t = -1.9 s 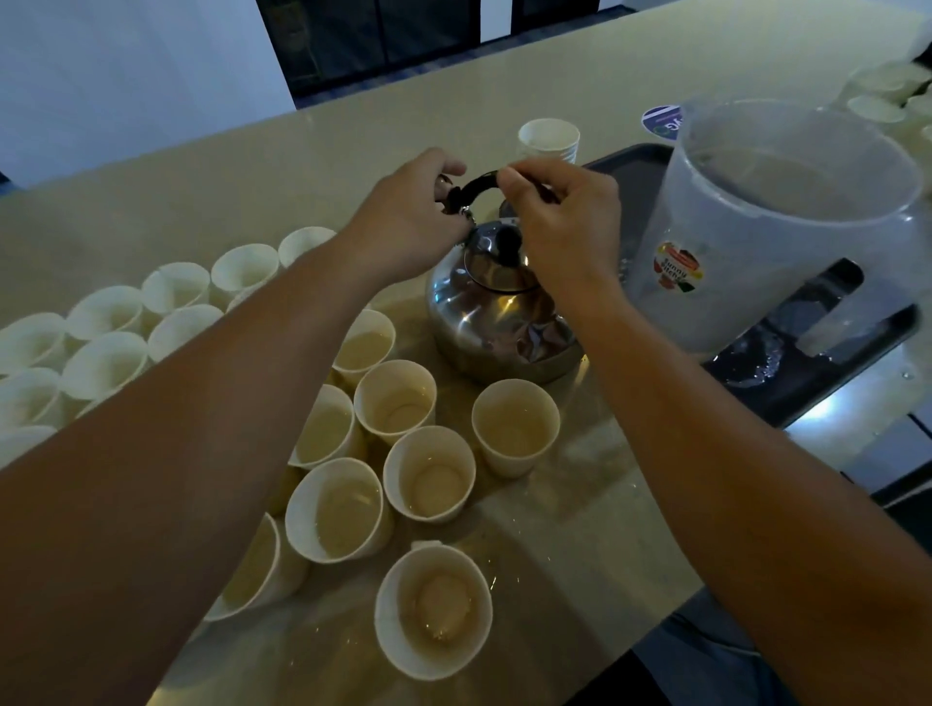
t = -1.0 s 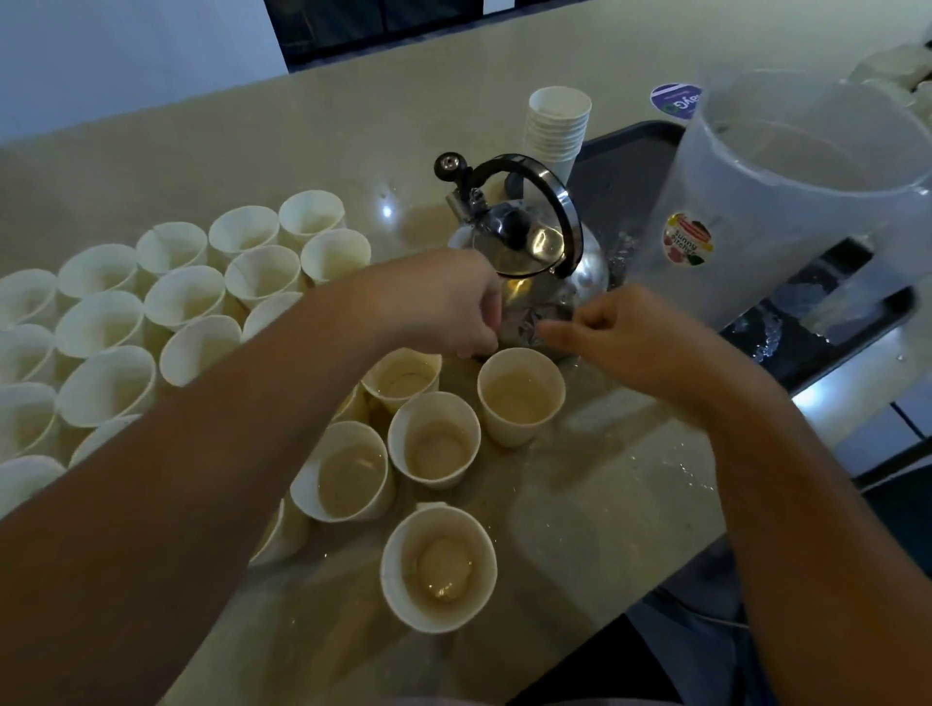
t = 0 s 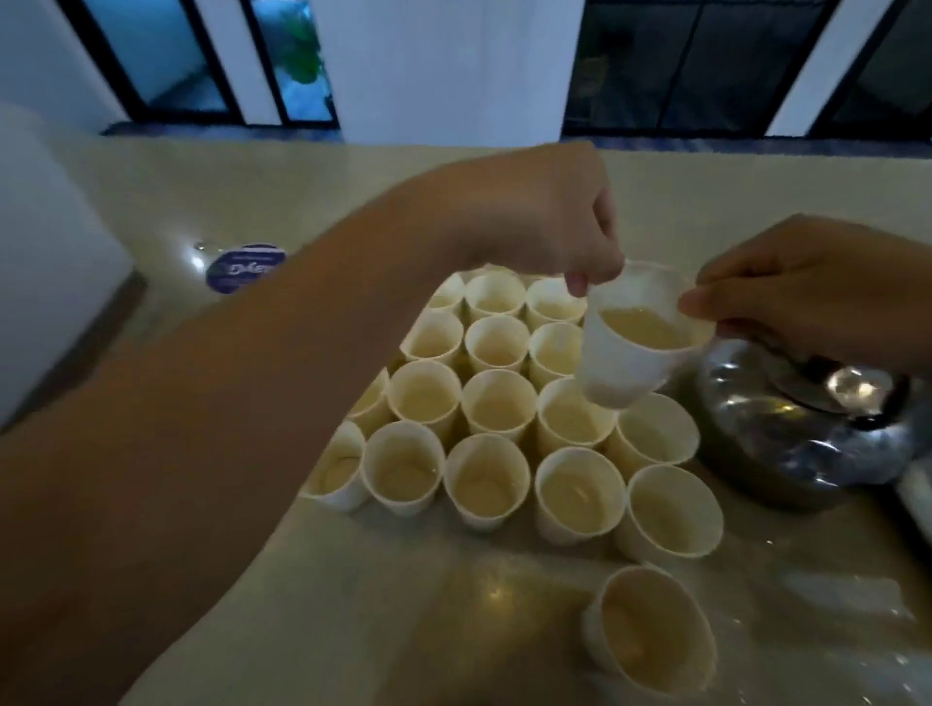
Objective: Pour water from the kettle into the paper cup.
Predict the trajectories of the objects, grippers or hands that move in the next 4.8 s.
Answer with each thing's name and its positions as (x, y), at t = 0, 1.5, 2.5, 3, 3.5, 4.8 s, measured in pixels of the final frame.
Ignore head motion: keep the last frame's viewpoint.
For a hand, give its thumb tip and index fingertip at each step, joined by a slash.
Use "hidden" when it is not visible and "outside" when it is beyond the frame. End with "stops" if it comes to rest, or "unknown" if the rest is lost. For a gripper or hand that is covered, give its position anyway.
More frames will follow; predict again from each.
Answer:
white paper cup: (638, 335) (250, 481) (251, 470) stops
white paper cup with rim tab: (645, 635) (645, 635) (645, 635) (638, 629) (668, 612) (706, 424)
white paper cup: (654, 629) (654, 629) (654, 629) (649, 625) (691, 597) (752, 377)
left hand: (617, 263)/(618, 278) (209, 467)/(212, 472) (561, 481)/(577, 457) outside/(672, 539) outside/(698, 567) (783, 494)/(733, 341)
right hand: (667, 297)/(692, 346) (256, 447)/(268, 432) (583, 390)/(592, 411) (678, 607)/(728, 640) (715, 583)/(769, 641) (750, 357)/(758, 414)

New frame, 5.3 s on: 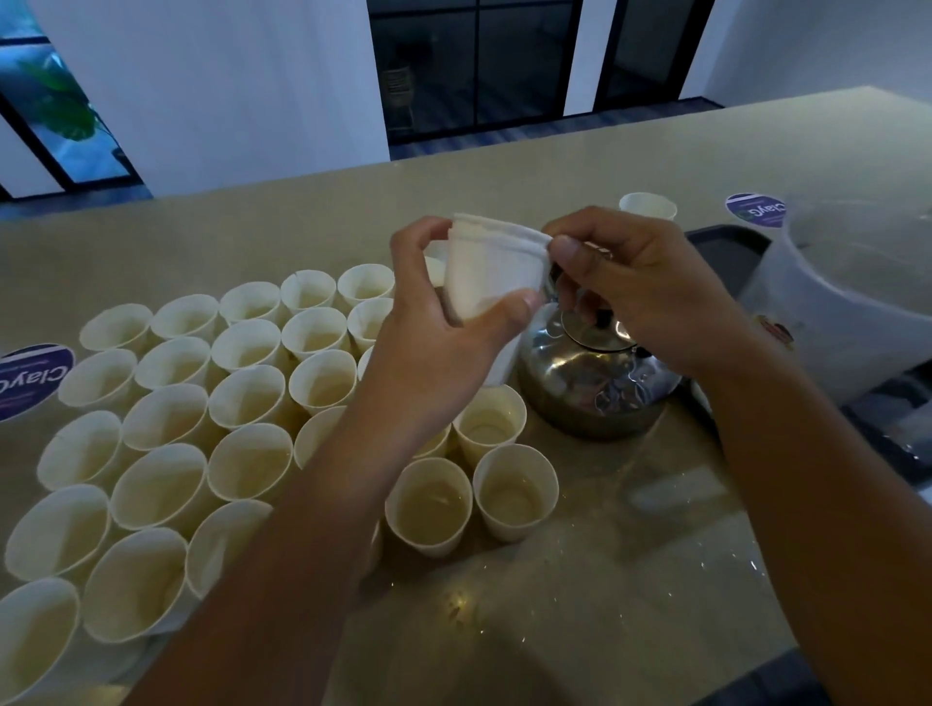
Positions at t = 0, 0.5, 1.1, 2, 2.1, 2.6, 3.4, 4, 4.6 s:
steel kettle with black handle: (600, 367) (600, 367) (601, 367) (652, 464) (653, 476) (653, 476) (653, 476) (653, 476) (644, 480)
clear plastic pitcher: (845, 306) (845, 306) (845, 306) (845, 306) (845, 306) (845, 306) (868, 320) outside outside
white paper cup with rim tab: (492, 288) (503, 315) (481, 328) (521, 328) (528, 321) (553, 340) (700, 383) (700, 379) (604, 349)
white paper cup: (502, 227) (512, 230) (495, 249) (537, 272) (549, 263) (579, 278) (755, 314) (757, 313) (633, 280)
left hand: (535, 288)/(457, 219) (545, 323)/(466, 235) (493, 302)/(442, 254) (564, 337)/(499, 260) (570, 322)/(505, 252) (615, 342)/(544, 255) (817, 391)/(727, 293) (810, 394)/(731, 290) (699, 347)/(600, 282)
right hand: (555, 240)/(535, 247) (573, 234)/(550, 251) (614, 265)/(607, 245) (678, 368)/(674, 350) (665, 352)/(662, 320) outside (915, 327)/outside outside (694, 374)/(689, 389)

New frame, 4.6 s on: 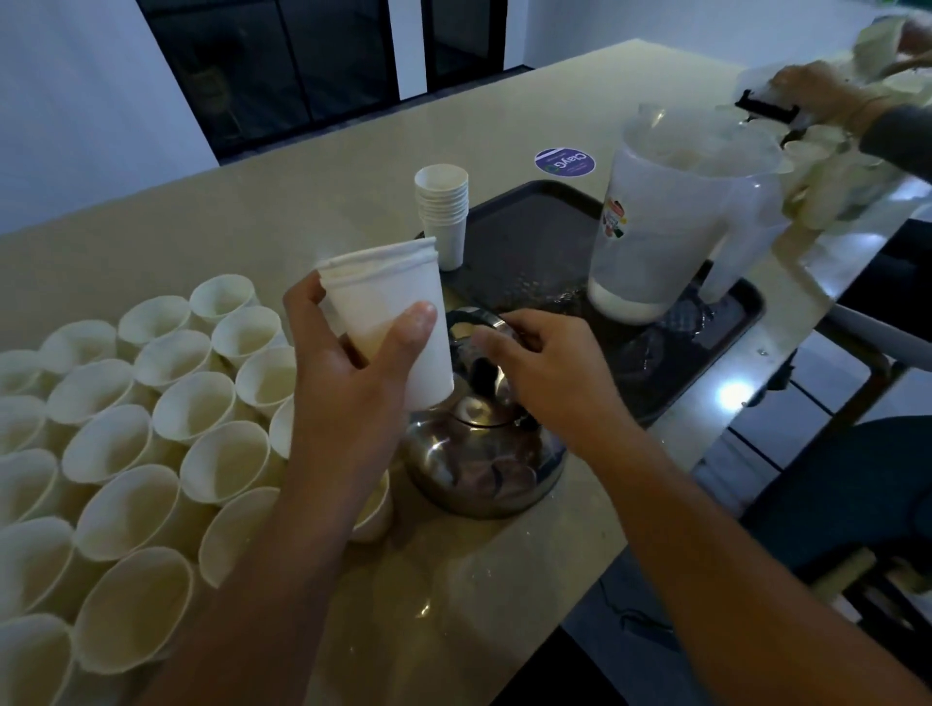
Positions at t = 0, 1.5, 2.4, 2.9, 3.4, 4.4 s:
steel kettle with black handle: (484, 437) (625, 322) (603, 304) stops
white paper cup with rim tab: (390, 328) (525, 351) (469, 342) (352, 355) (314, 364) (248, 352)
white paper cup: (379, 255) (497, 309) (465, 311) (397, 311) (378, 291) (395, 259)
left hand: (424, 307)/(346, 264) (534, 362)/(470, 309) (504, 363)/(433, 309) (441, 367)/(358, 312) (418, 378)/(387, 337) (343, 375)/(353, 330)
right hand: (475, 329)/(478, 344) (643, 213)/(654, 251) (520, 298)/(505, 288) (448, 305)/(435, 300) (422, 285)/(409, 284) (425, 281)/(413, 271)

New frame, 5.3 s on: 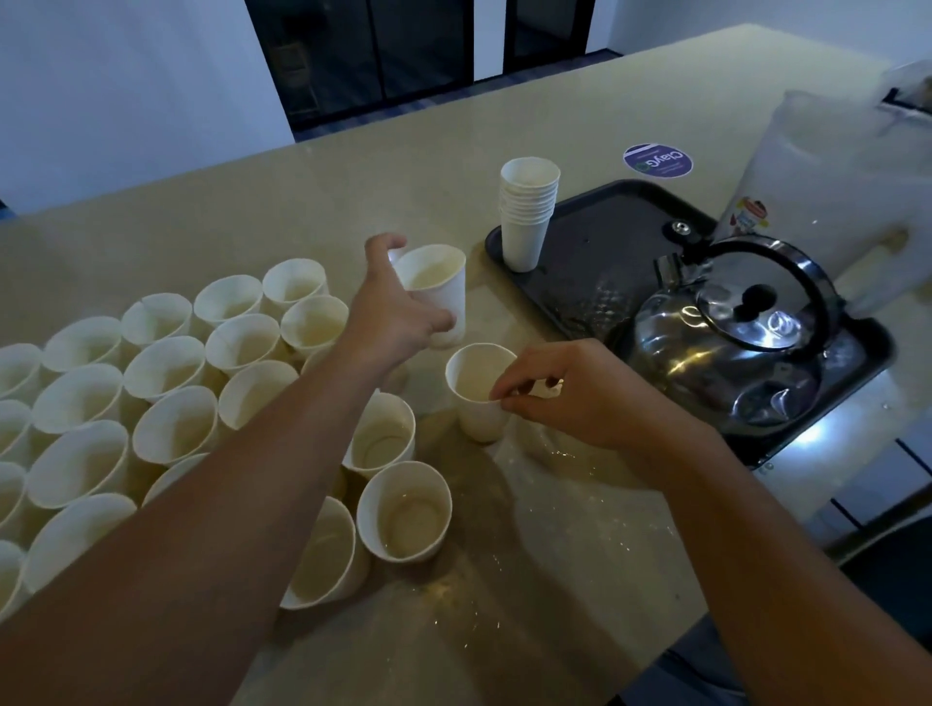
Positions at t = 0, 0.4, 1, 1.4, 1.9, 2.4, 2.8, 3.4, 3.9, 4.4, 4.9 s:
steel kettle with black handle: (731, 346) (731, 346) (731, 346) (721, 350) (692, 352) (651, 293) (601, 282) (573, 275) (573, 273) (573, 279) (565, 286)
white paper cup with rim tab: (435, 291) (446, 318) (429, 344) stops
left hand: (451, 320)/(407, 241) (454, 348)/(431, 282) (482, 286)/(488, 201) (561, 269)/(583, 220) (492, 232)/(537, 204) (433, 207)/(504, 165) (430, 215)/(485, 195) (407, 238)/(454, 223) (409, 239)/(458, 226) (410, 242)/(459, 226) (425, 224)/(475, 201)
right hand: (507, 403)/(492, 393) (506, 401)/(489, 384) (708, 256)/(711, 239) (768, 251)/(782, 247) (734, 226)/(744, 213) (657, 150)/(663, 127) (572, 151)/(572, 131) (501, 163)/(498, 142) (508, 160)/(503, 143) (509, 163)/(504, 150) (547, 149)/(543, 131)

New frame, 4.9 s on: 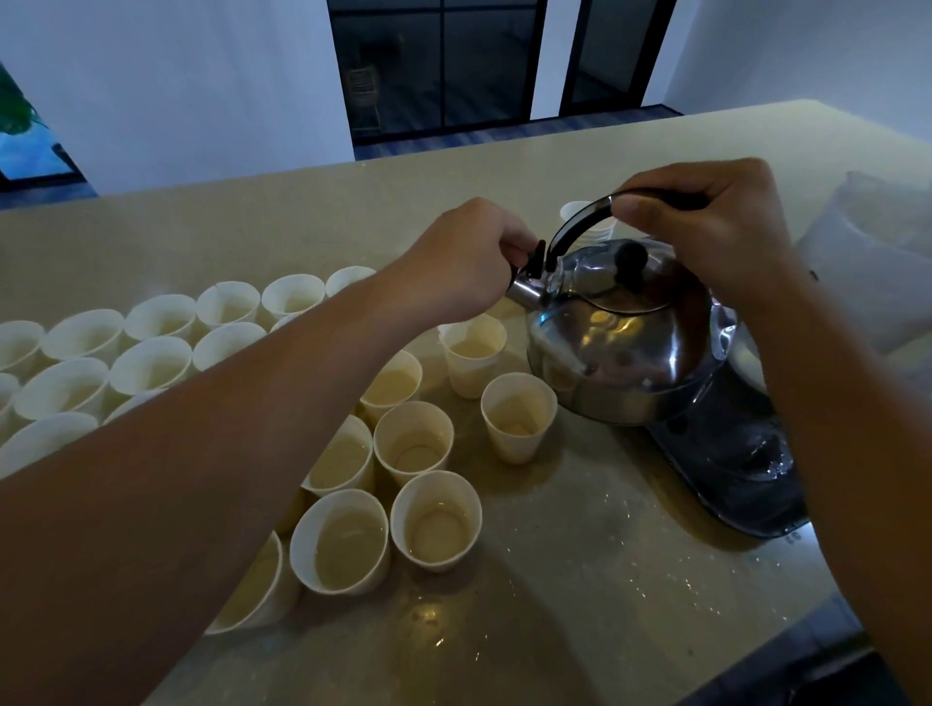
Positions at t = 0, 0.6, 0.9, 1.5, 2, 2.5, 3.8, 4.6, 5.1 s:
steel kettle with black handle: (626, 328) (694, 347) (704, 383) (716, 383) (723, 385) (727, 385) (729, 423) (734, 418) (730, 341)
left hand: (494, 253)/(542, 238) (543, 264)/(600, 249) (553, 305)/(599, 305) (559, 330)/(600, 325) (568, 335)/(605, 326) (565, 332)/(606, 327) (706, 347)/(712, 341) (697, 355)/(727, 328) (445, 311)/(450, 301)
right hand: (620, 201)/(617, 184) (704, 202)/(704, 171) (692, 253)/(689, 224) (678, 271)/(673, 239) (683, 273)/(680, 243) (683, 276)/(683, 248) (812, 303)/(822, 293) (817, 283)/(829, 279) (524, 289)/(548, 333)

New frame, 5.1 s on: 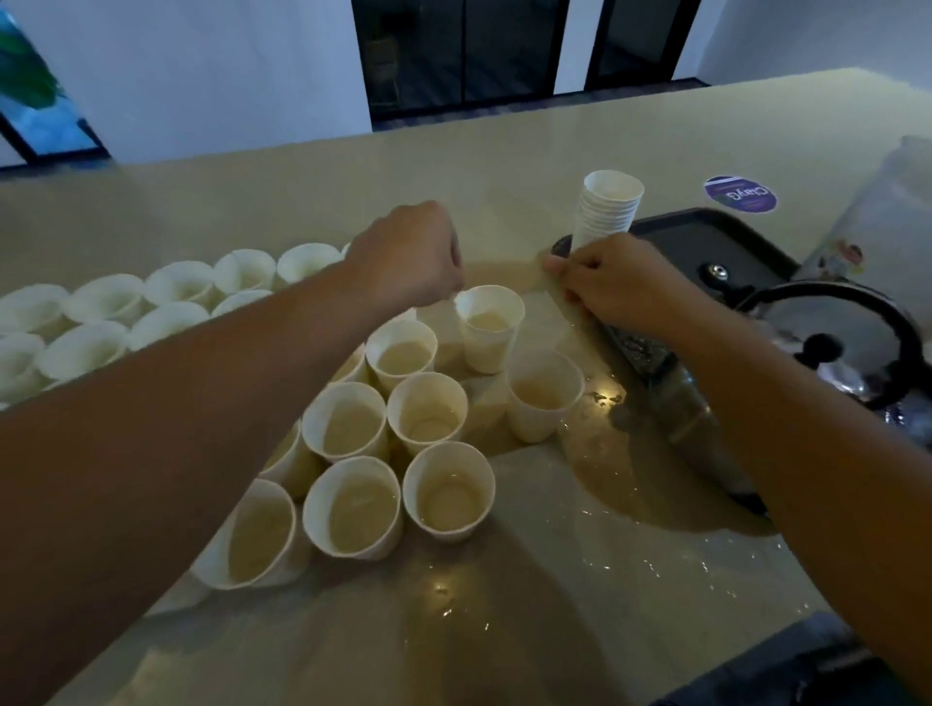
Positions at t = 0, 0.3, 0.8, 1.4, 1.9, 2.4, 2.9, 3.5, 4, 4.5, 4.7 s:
white paper cup with rim tab: (489, 326) (488, 325) (468, 302) (428, 265) (424, 257) (418, 230) stops
white paper cup: (542, 395) (542, 395) (542, 395) (542, 395) (542, 395) (542, 395) (536, 389) (460, 305) (439, 287) stops
left hand: (460, 280)/(465, 269) (460, 296)/(451, 284) (438, 277)/(446, 263) (410, 231)/(418, 213) (418, 216)/(423, 199) (514, 334)/(515, 321) (520, 368)/(509, 357) (437, 284)/(439, 268) (419, 270)/(419, 253) (470, 236)/(478, 232) (506, 237)/(514, 237)
right hand: (542, 257)/(566, 304) (502, 290)/(516, 315) (491, 274)/(494, 294) (454, 239)/(455, 262) (458, 209)/(470, 239) (546, 314)/(582, 349) (561, 369)/(574, 406) (491, 293)/(497, 322) (469, 283)/(475, 309) (545, 195)/(562, 212) (596, 189)/(600, 192)

